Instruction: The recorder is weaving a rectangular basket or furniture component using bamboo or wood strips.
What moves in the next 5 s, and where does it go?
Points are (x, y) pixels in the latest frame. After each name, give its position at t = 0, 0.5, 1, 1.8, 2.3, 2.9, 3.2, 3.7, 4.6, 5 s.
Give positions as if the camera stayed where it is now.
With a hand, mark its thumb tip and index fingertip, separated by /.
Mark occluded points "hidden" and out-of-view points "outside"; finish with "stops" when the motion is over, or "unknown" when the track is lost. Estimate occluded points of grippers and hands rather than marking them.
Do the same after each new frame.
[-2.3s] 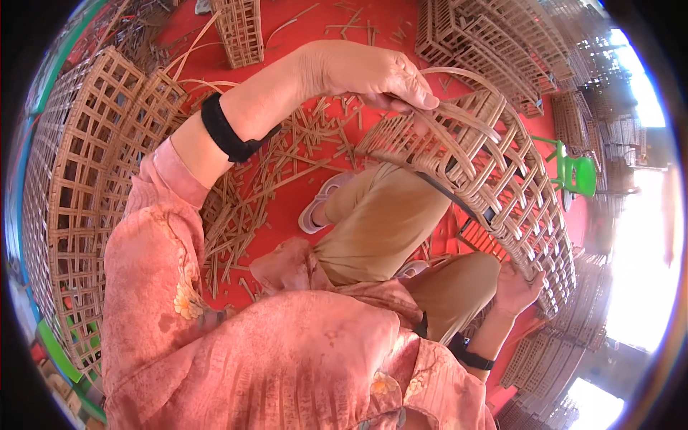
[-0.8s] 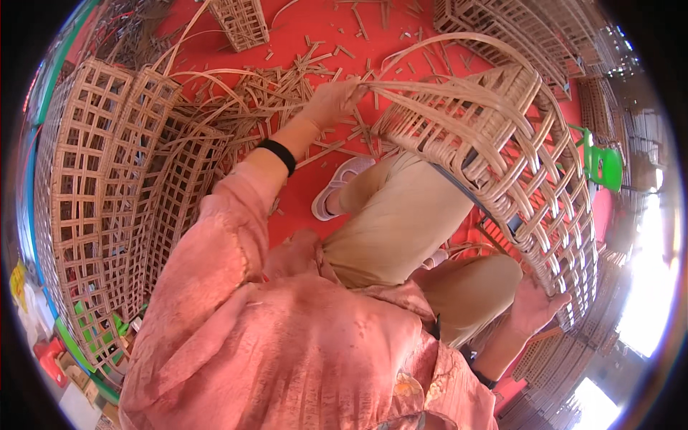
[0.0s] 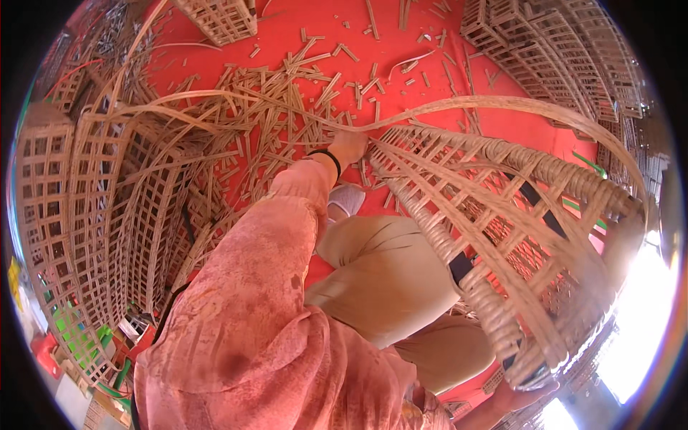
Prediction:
long rectangular woven basket: (516, 236) (511, 257) (530, 272) (548, 355) (548, 357) (553, 349) (552, 355) (553, 349) stops
bunch of long weaving strips: (430, 172) (421, 168) (435, 268) hidden hidden hidden hidden hidden hidden hidden
left hand: (366, 141)/(361, 141) (342, 132)/(340, 126) (366, 307)/(363, 288) (445, 319)/(491, 306) (448, 322)/(489, 324) (468, 334)/(511, 349) (470, 345)/(512, 357) (491, 358)/(529, 369) (507, 361)/(533, 372) (502, 355)/(537, 367)
right hand: (561, 382)/(553, 368) (544, 388)/(547, 358) (537, 368)/(545, 349) (477, 342)/(509, 348) (474, 347)/(501, 360) (489, 353)/(516, 357) (489, 359)/(518, 372) (510, 361)/(533, 368) (516, 360)/(533, 366) (513, 368)/(527, 377)

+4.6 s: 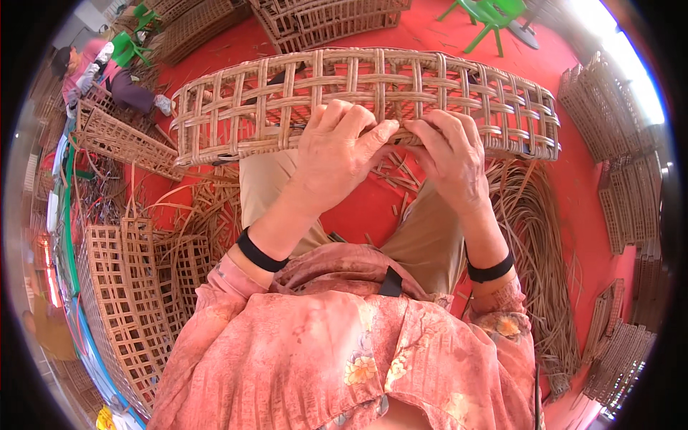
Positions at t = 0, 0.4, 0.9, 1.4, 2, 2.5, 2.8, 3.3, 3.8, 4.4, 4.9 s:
long rectangular woven basket: (371, 95) (365, 97) (366, 98) (374, 104) (412, 114) (399, 106) (396, 109) (391, 101) (392, 107) (410, 112) (414, 114)
bunch of long weaving strips: hidden hidden hidden hidden (552, 164) (562, 175) (554, 187) hidden hidden hidden hidden
left hand: (379, 150)/(397, 123) (364, 151)/(388, 116) (356, 147)/(391, 115) (341, 151)/(381, 124) (380, 155)/(402, 134) (395, 146)/(423, 117) (389, 163)/(426, 134) (423, 155)/(450, 141) (427, 159)/(450, 144) (473, 170)/(489, 156) (494, 173)/(507, 162)
right hand: (420, 147)/(413, 124) (410, 151)/(407, 133) (420, 155)/(409, 107) (469, 165)/(481, 134) (559, 170)/(544, 166) (582, 179)/(573, 175) (568, 195)/(557, 201) (465, 167)/(468, 140) (475, 169)/(484, 150) (494, 179)/(508, 156) (507, 182)/(523, 166)

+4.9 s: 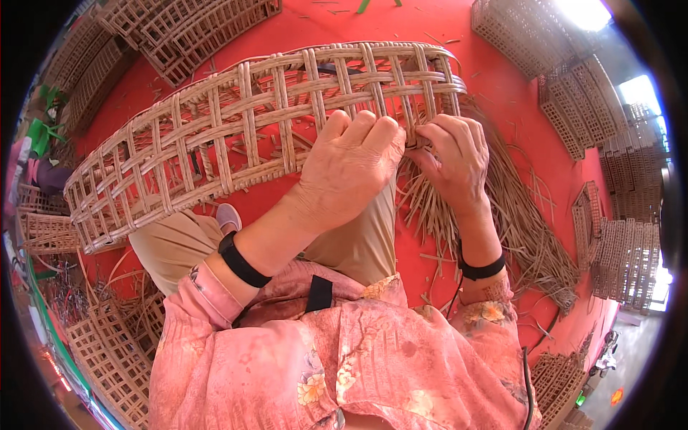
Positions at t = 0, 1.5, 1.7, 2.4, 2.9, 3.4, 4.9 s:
long rectangular woven basket: (269, 120) (267, 127) (266, 128) (241, 148) (210, 162) (193, 143) (262, 120)
bunch of long weaving strips: hidden (497, 142) (506, 152) hidden hidden hidden (432, 143)
left hand: (386, 148)/(398, 131) (384, 161)/(394, 140) (390, 168)/(399, 150) (395, 176)/(406, 156) (349, 103)/(351, 79) (336, 64)/(335, 54) (393, 152)/(403, 122)
right hand: (410, 150)/(422, 127) (480, 130)/(473, 131) (483, 136)/(475, 138) (400, 77)/(396, 54) (413, 86)/(405, 68) (399, 56)/(390, 45) (377, 129)/(370, 128)

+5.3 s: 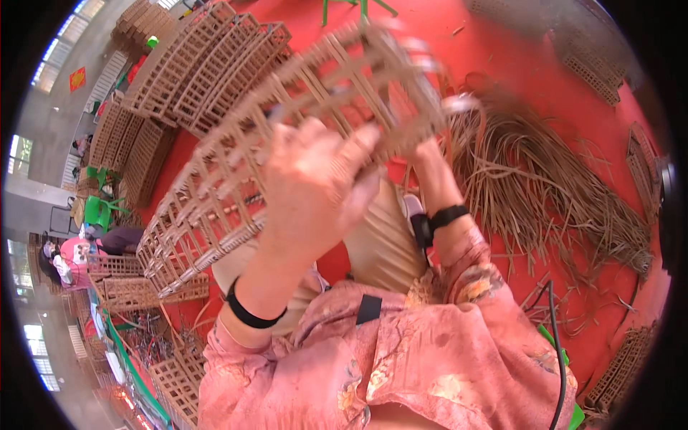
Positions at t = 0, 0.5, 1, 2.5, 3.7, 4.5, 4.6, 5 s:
long rectangular woven basket: (279, 140) (285, 94) (336, 105) (401, 108) (373, 131) (367, 142) (396, 145) (380, 126)
bunch of long weaving strips: (457, 107) (414, 106) (326, 130) (365, 148) (321, 208) (370, 176) (391, 184) (453, 203)
left hand: (367, 175)/(364, 136) (260, 263)/(208, 255) (233, 225)/(221, 210) (233, 239)/(226, 227) (239, 272)/(258, 281) (179, 22)/(176, 32) (231, 12)/(198, 5) (388, 244)/(377, 277)
right hand: (397, 95)/(391, 95) (450, 23)/(440, 19) (369, 92)/(362, 95) (471, 104)/(457, 94) (388, 305)/(383, 131) (579, 266)/(439, 97) (603, 179)/(503, 90) (565, 104)/(462, 75)

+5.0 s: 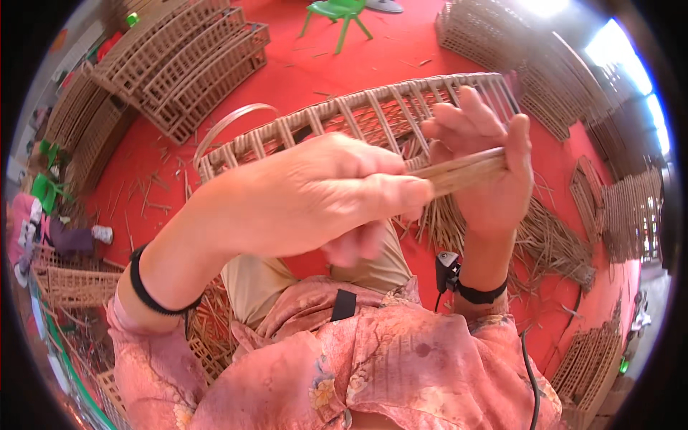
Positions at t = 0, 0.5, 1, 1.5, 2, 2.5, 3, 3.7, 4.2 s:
bunch of long weaving strips: (457, 172) (351, 157) (361, 169) (271, 202) (253, 236) (274, 232) (276, 246) (220, 207) (241, 190)
left hand: (411, 197)/(391, 234) (97, 204)/(111, 229) (135, 235)/(145, 227) (110, 269)/(113, 263) (248, 256)/(235, 235) (263, 255)/(251, 232) (281, 267)/(267, 234) (211, 232)/(206, 219) (232, 198)/(225, 193)
right hand: (532, 119)/(471, 87) (522, 122)/(508, 124) (503, 107)/(488, 120) (354, 122)/(312, 159) (278, 207)/(264, 199) (310, 198)/(299, 172) (296, 222)/(284, 205) (288, 163)/(276, 142) (267, 176)/(248, 153)

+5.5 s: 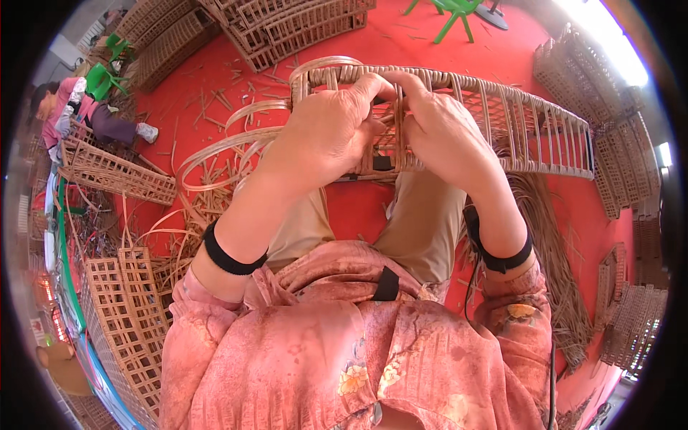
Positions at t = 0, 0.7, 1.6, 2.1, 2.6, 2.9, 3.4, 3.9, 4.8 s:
long rectangular woven basket: (441, 120) (435, 121) (428, 121) (423, 103) (414, 124) (423, 126) (411, 179) stops
bunch of long weaving strips: (382, 113) (455, 99) (440, 121) (384, 99) (365, 117) (465, 141) (424, 170) (429, 174) (389, 169)
left hand: (374, 122)/(387, 97) (445, 107)/(443, 105) (440, 167)/(459, 130) (326, 113)/(354, 95) (313, 151)/(325, 119) (432, 126)/(446, 111) (406, 168)/(394, 168) (421, 173)/(415, 168) (469, 202)/(478, 188)
right hand: (413, 110)/(401, 85) (483, 95)/(477, 79) (463, 119)/(459, 101) (418, 96)/(414, 79) (432, 138)/(429, 122) (507, 160)/(514, 136) (475, 183)/(469, 149) (456, 191)/(451, 154) (492, 218)/(497, 176)

